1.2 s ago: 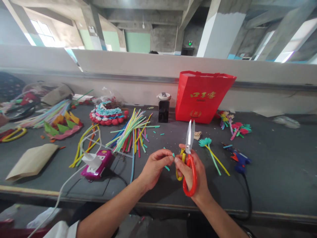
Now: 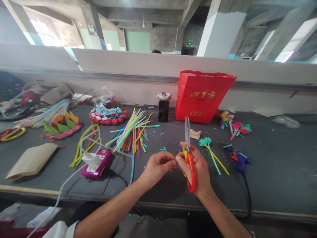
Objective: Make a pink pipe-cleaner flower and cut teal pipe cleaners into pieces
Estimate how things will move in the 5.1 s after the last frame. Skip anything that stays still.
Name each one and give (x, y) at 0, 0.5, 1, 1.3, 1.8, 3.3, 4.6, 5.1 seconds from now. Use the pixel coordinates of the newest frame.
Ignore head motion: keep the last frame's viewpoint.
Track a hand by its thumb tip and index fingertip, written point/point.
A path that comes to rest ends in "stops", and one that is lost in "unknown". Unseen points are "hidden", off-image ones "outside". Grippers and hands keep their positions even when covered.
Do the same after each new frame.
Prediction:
red and yellow scissors: (188, 153) (173, 165) (174, 164) (174, 164) (174, 164) (174, 165) (187, 154) (190, 155)
short teal pipe-cleaner piece: (176, 161) (164, 146) (164, 149) (164, 149) (163, 146) (163, 146) (176, 161) (170, 153)
left hand: (179, 163)/(177, 162) (166, 151)/(165, 150) (167, 151)/(165, 152) (166, 150)/(165, 151) (166, 150)/(164, 151) (165, 150)/(164, 152) (178, 164)/(176, 164) (172, 156)/(171, 157)
right hand: (178, 156)/(182, 145) (172, 167)/(171, 154) (172, 167)/(171, 155) (173, 167)/(171, 156) (173, 166)/(172, 155) (172, 168)/(169, 158) (178, 159)/(180, 148) (182, 158)/(182, 148)

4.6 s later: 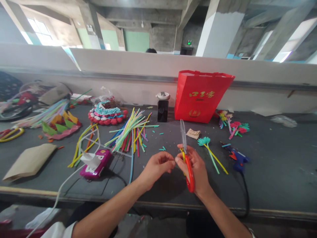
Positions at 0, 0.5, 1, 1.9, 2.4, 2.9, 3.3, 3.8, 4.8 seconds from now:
red and yellow scissors: (186, 154) (189, 154) (173, 165) (176, 165) (174, 165) (173, 167) (183, 159) (189, 156) (175, 164)
short teal pipe-cleaner piece: (175, 161) (169, 152) (163, 148) (163, 146) (163, 147) (164, 147) (170, 157) (165, 150) hidden
short teal pipe-cleaner piece: (161, 134) (161, 134) (161, 134) (161, 134) (161, 134) (161, 134) (161, 134) (161, 134) (159, 141)
left hand: (177, 164)/(175, 164) (171, 156)/(170, 156) (166, 152)/(165, 153) (165, 150)/(164, 152) (165, 151)/(164, 153) (165, 151)/(164, 152) (170, 159)/(169, 161) (162, 150)/(166, 151) (161, 143)/(160, 147)
right hand: (177, 159)/(179, 148) (181, 157)/(182, 148) (174, 169)/(171, 156) (174, 166)/(172, 156) (174, 168)/(171, 157) (173, 169)/(169, 160) (177, 160)/(176, 155) (183, 157)/(181, 152) (173, 166)/(172, 156)

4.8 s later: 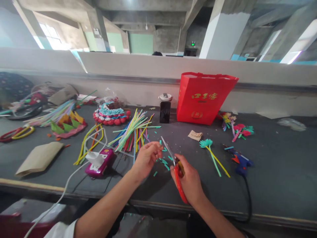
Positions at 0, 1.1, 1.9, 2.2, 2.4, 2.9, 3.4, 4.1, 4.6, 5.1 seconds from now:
red and yellow scissors: (176, 165) (173, 169) (173, 169) (173, 169) (173, 169) (173, 169) (174, 169) (183, 157) (187, 156) (174, 166)
short teal pipe-cleaner piece: (160, 142) (163, 149) (164, 149) (164, 150) (164, 151) (166, 152) (167, 154) (172, 159) (175, 164) (164, 150)
left hand: (162, 144)/(161, 148) (166, 152)/(165, 155) (166, 153)/(165, 155) (167, 153)/(166, 156) (167, 153)/(166, 156) (168, 155)/(167, 157) (169, 155)/(167, 157) (175, 166)/(173, 167) (175, 164)/(175, 166) (164, 151)/(164, 153)
right hand: (174, 167)/(173, 157) (173, 170)/(171, 160) (173, 171)/(171, 159) (172, 171)/(170, 159) (172, 171)/(170, 160) (172, 171)/(169, 160) (171, 171)/(168, 162) (176, 160)/(178, 150) (177, 157)/(179, 149) (172, 167)/(172, 156)

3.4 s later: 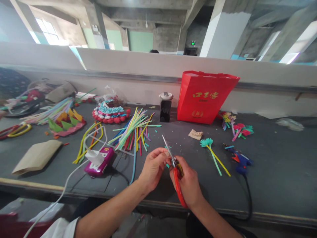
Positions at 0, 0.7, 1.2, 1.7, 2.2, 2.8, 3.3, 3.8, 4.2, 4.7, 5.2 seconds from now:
red and yellow scissors: (175, 167) (185, 155) (189, 155) (175, 165) (175, 164) (175, 163) (175, 164) (175, 164) (174, 164) (185, 155) (186, 154)
short teal pipe-cleaner piece: (168, 153) (173, 157) (177, 163) (166, 149) (166, 149) (166, 148) (165, 146) (166, 147) (167, 151) (172, 157) (174, 159)
left hand: (170, 153)/(169, 155) (176, 164)/(175, 165) (176, 162)/(176, 164) (166, 150)/(165, 152) (167, 150)/(167, 153) (166, 149)/(166, 152) (166, 149)/(165, 152) (166, 149)/(165, 152) (168, 151)/(167, 153) (173, 159)/(172, 162) (175, 163)/(175, 165)
right hand: (173, 170)/(169, 161) (177, 159)/(179, 149) (179, 156)/(181, 148) (173, 166)/(173, 155) (173, 166)/(174, 154) (175, 165)/(173, 155) (174, 166)/(174, 156) (174, 166)/(172, 157) (174, 166)/(171, 156) (175, 157)/(180, 148) (177, 159)/(179, 148)

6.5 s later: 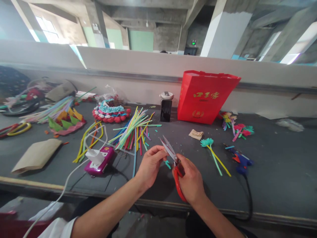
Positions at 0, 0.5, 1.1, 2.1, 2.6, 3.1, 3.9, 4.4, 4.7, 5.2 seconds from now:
red and yellow scissors: (176, 165) (176, 164) (176, 164) (183, 159) (187, 153) (192, 153) (193, 152) (190, 152) (181, 160) (175, 166)
short teal pipe-cleaner piece: (166, 148) (165, 147) (166, 148) (166, 149) (171, 159) (170, 153) hidden hidden hidden hidden
short teal pipe-cleaner piece: (156, 130) (156, 130) (156, 130) (156, 130) (156, 130) (156, 130) (156, 131) (161, 137) (165, 142) (164, 147)
left hand: (168, 151)/(167, 152) (167, 151)/(166, 152) (167, 151)/(166, 152) (167, 155)/(166, 155) (173, 163)/(171, 165) (171, 157)/(169, 159) (157, 131)/(158, 130) (163, 132)/(161, 131) (165, 144)/(166, 146) (167, 151)/(167, 154)
right hand: (177, 168)/(174, 156) (177, 167)/(174, 156) (177, 166)/(173, 157) (176, 159)/(177, 152) (178, 154)/(181, 146) (182, 153)/(185, 147) (185, 153)/(186, 148) (183, 153)/(184, 147) (177, 161)/(178, 151) (175, 168)/(173, 157)

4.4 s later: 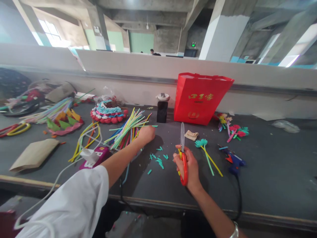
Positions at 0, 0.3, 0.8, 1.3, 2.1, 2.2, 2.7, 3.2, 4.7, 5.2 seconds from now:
red and yellow scissors: (182, 153) (173, 160) (168, 166) (169, 166) (178, 159) (178, 158) (181, 157) (179, 159) (166, 167) (179, 156)
short teal pipe-cleaner piece: (155, 137) (157, 143) (155, 148) (156, 148) (162, 155) (164, 158) (167, 162) (165, 158) (157, 149) (163, 154)
left hand: (158, 133)/(157, 132) (157, 144)/(158, 147) (159, 152)/(158, 154) (159, 152)/(159, 154) (163, 159)/(163, 160) (164, 162)/(164, 164) (165, 162)/(165, 163) (165, 162)/(165, 164) (157, 149)/(157, 153) (163, 156)/(163, 158)
right hand: (175, 153)/(177, 148) (169, 161)/(170, 152) (168, 168)/(166, 157) (168, 167)/(165, 158) (170, 161)/(173, 151) (169, 161)/(172, 150) (171, 160)/(174, 149) (169, 160)/(172, 150) (165, 167)/(164, 158) (170, 158)/(174, 148)

